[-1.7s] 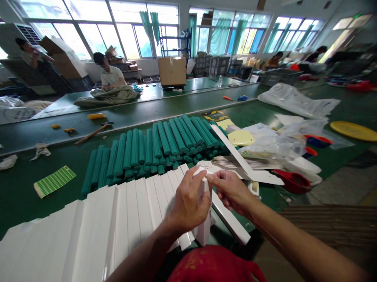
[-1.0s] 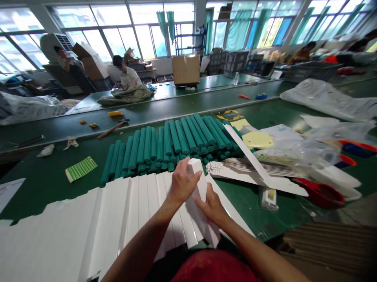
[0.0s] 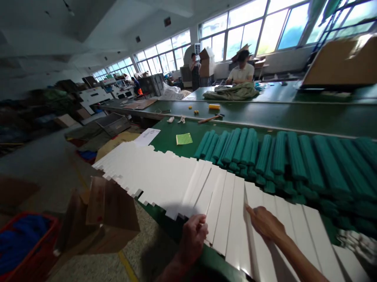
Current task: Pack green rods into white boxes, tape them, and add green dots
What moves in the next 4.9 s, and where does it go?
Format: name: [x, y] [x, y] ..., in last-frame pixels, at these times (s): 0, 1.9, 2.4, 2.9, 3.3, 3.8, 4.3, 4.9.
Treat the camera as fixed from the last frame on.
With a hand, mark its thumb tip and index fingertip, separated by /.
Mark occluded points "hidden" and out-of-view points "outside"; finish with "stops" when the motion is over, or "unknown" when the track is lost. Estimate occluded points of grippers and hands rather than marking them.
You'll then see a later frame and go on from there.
long white box: [260, 235] [194, 179] stops
yellow sheet of green dot stickers: [184, 139] [184, 139] [187, 136] [163, 133] [141, 151] [113, 148] [114, 149] [113, 159]

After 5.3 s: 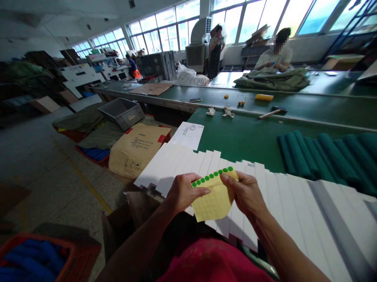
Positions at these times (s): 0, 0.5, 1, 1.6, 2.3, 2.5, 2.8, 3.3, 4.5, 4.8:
yellow sheet of green dot stickers: [213, 196] [200, 191] [211, 191] [219, 194] [233, 191] [232, 190] [226, 196] [214, 196] [191, 194] [188, 190]
green dot sticker: hidden hidden hidden hidden hidden hidden hidden [223, 167] [156, 154] [157, 157]
left hand: [210, 191]/[205, 186] [197, 183]/[194, 182] [208, 179]/[202, 184] [220, 179]/[217, 181] [233, 175]/[228, 178] [231, 174]/[227, 177] [230, 174]/[230, 167] [219, 166]/[224, 168] [158, 149]/[157, 150] [157, 154]/[156, 154]
right hand: [222, 178]/[220, 176] [207, 175]/[206, 177] [215, 179]/[213, 179] [227, 179]/[225, 181] [245, 177]/[239, 177] [248, 175]/[240, 177] [239, 174]/[234, 181] [221, 174]/[224, 184] [196, 172]/[195, 177] [193, 170]/[192, 176]

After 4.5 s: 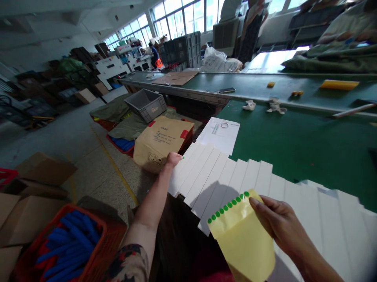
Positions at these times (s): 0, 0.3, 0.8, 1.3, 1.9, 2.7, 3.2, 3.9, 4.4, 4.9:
yellow sheet of green dot stickers: [244, 237] [240, 230] [237, 230] [248, 236] [298, 255] outside outside outside hidden hidden
left hand: [186, 152]/[184, 151] [184, 156]/[182, 156] [176, 156]/[172, 155] [159, 183]/[161, 177] [180, 211]/[186, 201] [203, 213]/[192, 206] [281, 158]/[277, 154] [355, 191]/[347, 185] [368, 207]/[360, 202] unknown
right hand: [250, 202]/[244, 205] [245, 197]/[239, 202] [242, 198]/[237, 199] [251, 202]/[246, 200] [303, 219]/[298, 211] outside outside unknown

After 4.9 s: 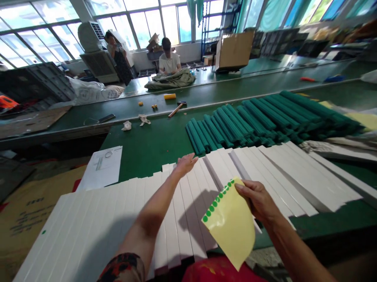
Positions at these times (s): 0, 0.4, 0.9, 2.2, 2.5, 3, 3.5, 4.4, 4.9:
yellow sheet of green dot stickers: [232, 223] [183, 224] [144, 244] [112, 262] [101, 273] [100, 271] [96, 275] [98, 277] [104, 266]
green dot sticker: hidden hidden [135, 205] [55, 232] [45, 234] [38, 237] stops
green dot sticker: hidden hidden hidden hidden hidden hidden [79, 242] [66, 229] [44, 236]
right hand: [236, 187]/[230, 188] [183, 191]/[180, 195] [138, 210]/[142, 214] [110, 228]/[117, 238] [101, 232]/[111, 240] [93, 236]/[107, 243] [90, 240]/[104, 244] [98, 235]/[110, 242] [97, 230]/[108, 238]

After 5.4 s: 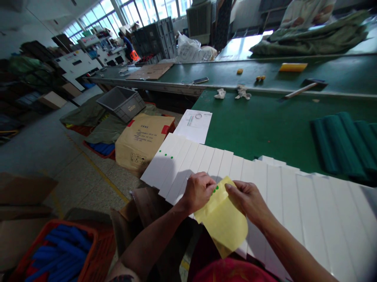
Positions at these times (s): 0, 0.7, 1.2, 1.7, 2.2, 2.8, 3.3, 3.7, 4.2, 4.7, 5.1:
yellow sheet of green dot stickers: [223, 217] [221, 214] [219, 210] [218, 211] [219, 213] [219, 213] [219, 212] [221, 212] stops
left hand: [214, 186]/[217, 189] [182, 159]/[180, 159] [212, 182]/[215, 182] [212, 183]/[214, 187] [180, 160]/[178, 160] [178, 162]/[177, 160] [212, 186]/[213, 187] [206, 181]/[207, 183] [183, 167]/[184, 167] [208, 186]/[210, 188] [209, 188]/[210, 191]

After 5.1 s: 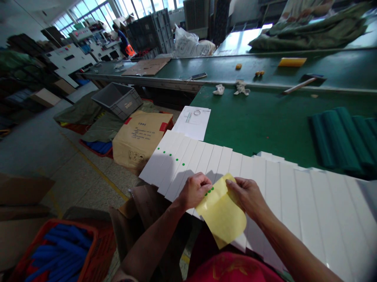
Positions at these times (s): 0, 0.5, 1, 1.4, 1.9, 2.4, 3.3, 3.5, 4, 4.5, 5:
yellow sheet of green dot stickers: [222, 211] [223, 211] [223, 211] [223, 210] [225, 209] [225, 208] [231, 198] [232, 198] [235, 206] [237, 212] [236, 215]
green dot sticker: hidden hidden hidden [211, 189] [203, 173] stops
left hand: [208, 185]/[210, 187] [190, 168]/[191, 170] [202, 177]/[202, 181] [208, 188]/[209, 189] [201, 173]/[202, 176] [199, 172]/[201, 172] [217, 190]/[220, 174] [222, 189]/[224, 175] [225, 186]/[229, 185] [223, 188]/[225, 191] [197, 171]/[198, 171]
right hand: [225, 181]/[226, 190] [226, 181]/[227, 190] [227, 181]/[228, 191] [227, 181]/[229, 191] [230, 180]/[230, 188] [230, 179]/[232, 188] [236, 185]/[241, 167] [235, 186]/[236, 183] [234, 188]/[236, 194] [232, 190]/[235, 198] [231, 193]/[236, 201]

